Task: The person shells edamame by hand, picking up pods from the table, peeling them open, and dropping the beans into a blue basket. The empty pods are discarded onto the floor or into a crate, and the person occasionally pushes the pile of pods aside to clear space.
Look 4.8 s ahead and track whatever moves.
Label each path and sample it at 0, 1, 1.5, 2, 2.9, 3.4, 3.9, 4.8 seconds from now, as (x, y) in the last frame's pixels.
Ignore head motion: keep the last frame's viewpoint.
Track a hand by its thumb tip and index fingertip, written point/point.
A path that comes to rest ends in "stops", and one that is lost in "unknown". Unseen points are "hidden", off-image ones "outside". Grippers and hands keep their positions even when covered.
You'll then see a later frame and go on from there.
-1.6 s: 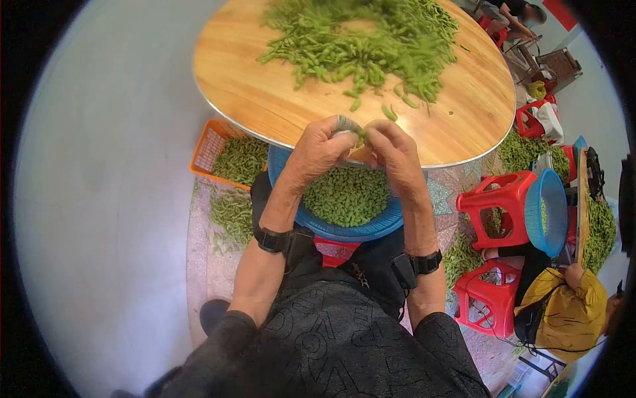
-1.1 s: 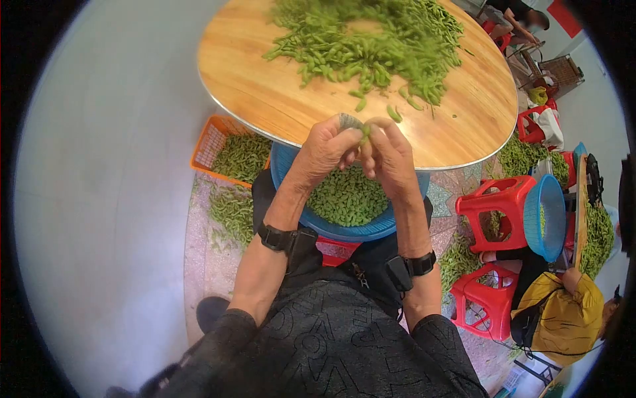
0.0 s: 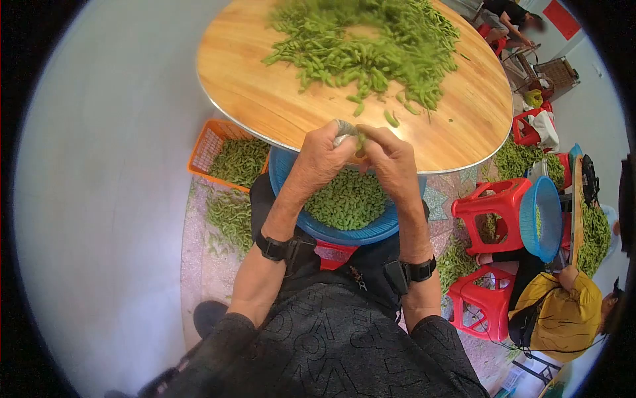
green edamame pod: (361, 141) (355, 142) (356, 149) (357, 152) (355, 147) (342, 149) (336, 151) hidden
left hand: (353, 139)/(351, 140) (350, 144)/(345, 145) (351, 144)/(349, 153) (351, 149)/(351, 153) (344, 150)/(344, 156) (333, 146)/(332, 152) (328, 152)/(328, 160) (209, 147)/(212, 148)
right hand: (365, 142)/(356, 132) (362, 146)/(357, 136) (364, 155)/(357, 140) (364, 161)/(357, 145) (356, 152)/(353, 139) (349, 157)/(350, 145) (340, 159)/(335, 148) (376, 154)/(376, 147)

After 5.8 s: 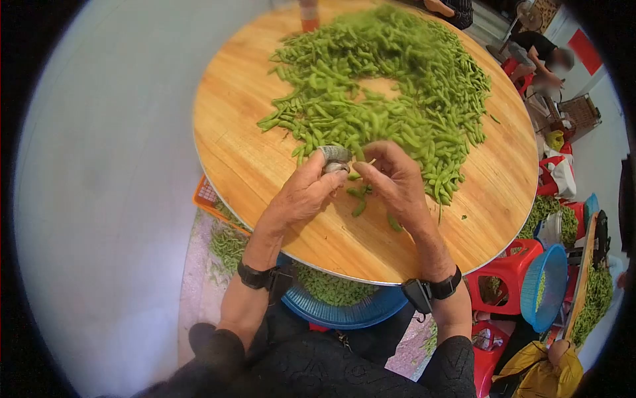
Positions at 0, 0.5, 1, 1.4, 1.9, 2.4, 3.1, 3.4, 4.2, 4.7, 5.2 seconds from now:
green edamame pod: (358, 155) (351, 156) (355, 156) (354, 155) (353, 156) (350, 158) (352, 158) (355, 162) (362, 170) stops
left hand: (342, 174)/(346, 164) (344, 164)/(346, 166) (347, 166)/(346, 172) (346, 163)/(346, 170) (346, 162)/(344, 172) (344, 162)/(347, 167) (344, 162)/(345, 170) (347, 166)/(347, 174) (353, 171)/(351, 178) stops
right hand: (360, 166)/(363, 155) (358, 174)/(359, 159) (363, 173)/(363, 155) (364, 174)/(364, 156) (363, 174)/(363, 158) (357, 173)/(359, 159) (360, 167)/(354, 161) (363, 170)/(358, 168) (369, 167)/(359, 165) (364, 163)/(350, 165) (367, 171)/(357, 164)

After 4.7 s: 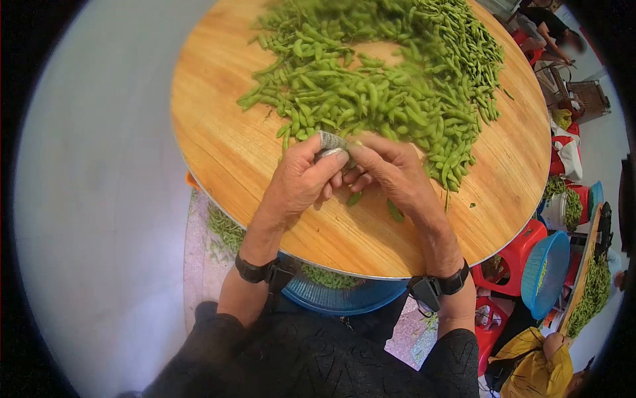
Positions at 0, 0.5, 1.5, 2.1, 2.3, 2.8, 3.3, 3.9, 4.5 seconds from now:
green edamame pod: (351, 151) (355, 153) (234, 189) hidden hidden hidden hidden hidden hidden
left hand: (343, 155)/(343, 163) (347, 157)/(347, 163) (220, 190)/(227, 186) (206, 221)/(202, 221) (194, 211)/(197, 207) (289, 140)/(293, 137) (375, 127)/(371, 133) stops
right hand: (359, 149)/(342, 150) (363, 157)/(351, 148) (374, 214)/(353, 205) (369, 197)/(369, 189) (372, 166)/(371, 154) (365, 151)/(366, 141) (385, 137)/(386, 117) (390, 140)/(392, 116) (386, 139)/(381, 124)

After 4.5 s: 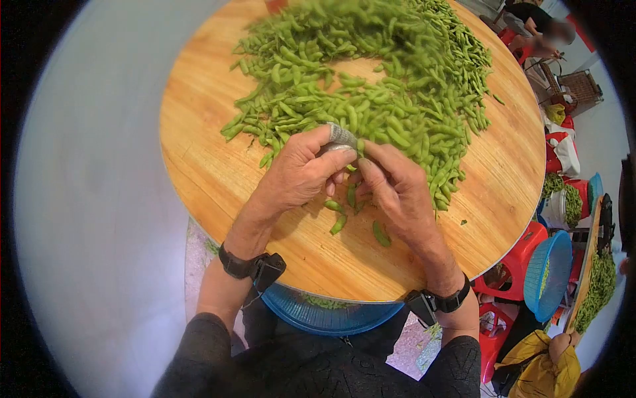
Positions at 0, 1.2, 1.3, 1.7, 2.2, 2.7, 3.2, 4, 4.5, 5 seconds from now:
green edamame pod: (360, 148) (368, 157) (369, 157) (362, 160) (365, 158) (360, 145) (361, 144) (363, 154) (372, 153) hidden
left hand: (350, 151)/(350, 160) (357, 162)/(351, 170) (357, 162)/(352, 169) (356, 160)/(356, 162) (355, 155)/(356, 160) (350, 144)/(351, 151) (356, 148)/(353, 155) (355, 153)/(353, 158) (358, 165)/(353, 160) (229, 159)/(235, 150)
right hand: (363, 167)/(359, 151) (379, 152)/(372, 153) (381, 151)/(373, 152) (372, 152)/(366, 152) (378, 152)/(366, 153) (366, 160)/(360, 156) (366, 166)/(371, 153) (371, 157)/(364, 171) (377, 158)/(367, 156) (364, 201)/(350, 209)

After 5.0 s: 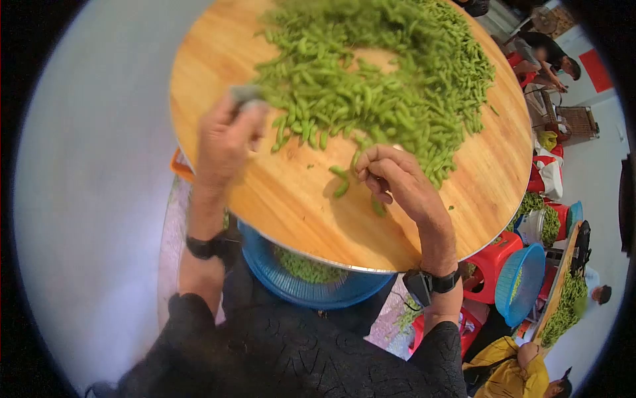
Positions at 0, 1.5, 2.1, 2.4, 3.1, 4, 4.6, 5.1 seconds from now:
left hand: (258, 106)/(265, 100) (219, 122)/(222, 112) (340, 91)/(337, 92) (341, 90)/(338, 94) (364, 114)/(364, 118) (366, 111)/(365, 120) stops
right hand: (374, 166)/(360, 172) (369, 108)/(381, 102) (371, 114)/(379, 105) (360, 118)/(371, 107) (383, 122)/(377, 112) (374, 131)/(382, 113) (377, 131)/(383, 112) (375, 131)/(377, 113)

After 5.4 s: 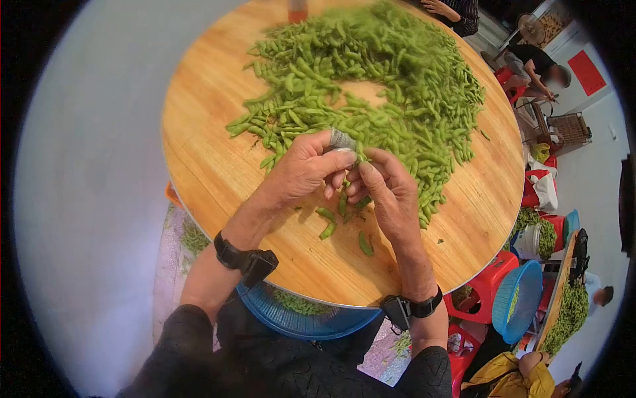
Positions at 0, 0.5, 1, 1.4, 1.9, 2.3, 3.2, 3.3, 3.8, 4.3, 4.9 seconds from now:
green edamame pod: (360, 153) (359, 168) (361, 170) (362, 172) (364, 172) (363, 174) (206, 188) (168, 200) hidden hidden hidden
shelled edamame beans: hidden hidden hidden hidden hidden hidden (342, 268) (323, 310) hidden hidden hidden
left hand: (352, 152)/(353, 162) (352, 161)/(349, 169) (356, 164)/(356, 171) (359, 169)/(359, 174) (360, 165)/(359, 175) (361, 166)/(360, 174) (193, 193)/(201, 186) (161, 204)/(168, 198) (171, 213)/(172, 212) (183, 182)/(187, 173) (263, 138)/(269, 133)
right hand: (366, 168)/(359, 153) (370, 167)/(353, 171) (370, 165)/(360, 167) (371, 160)/(360, 170) (371, 165)/(360, 171) (368, 174)/(359, 175) (354, 271)/(329, 247) (331, 317)/(312, 293) (350, 271)/(345, 260) (343, 155)/(350, 149) (344, 156)/(352, 136)

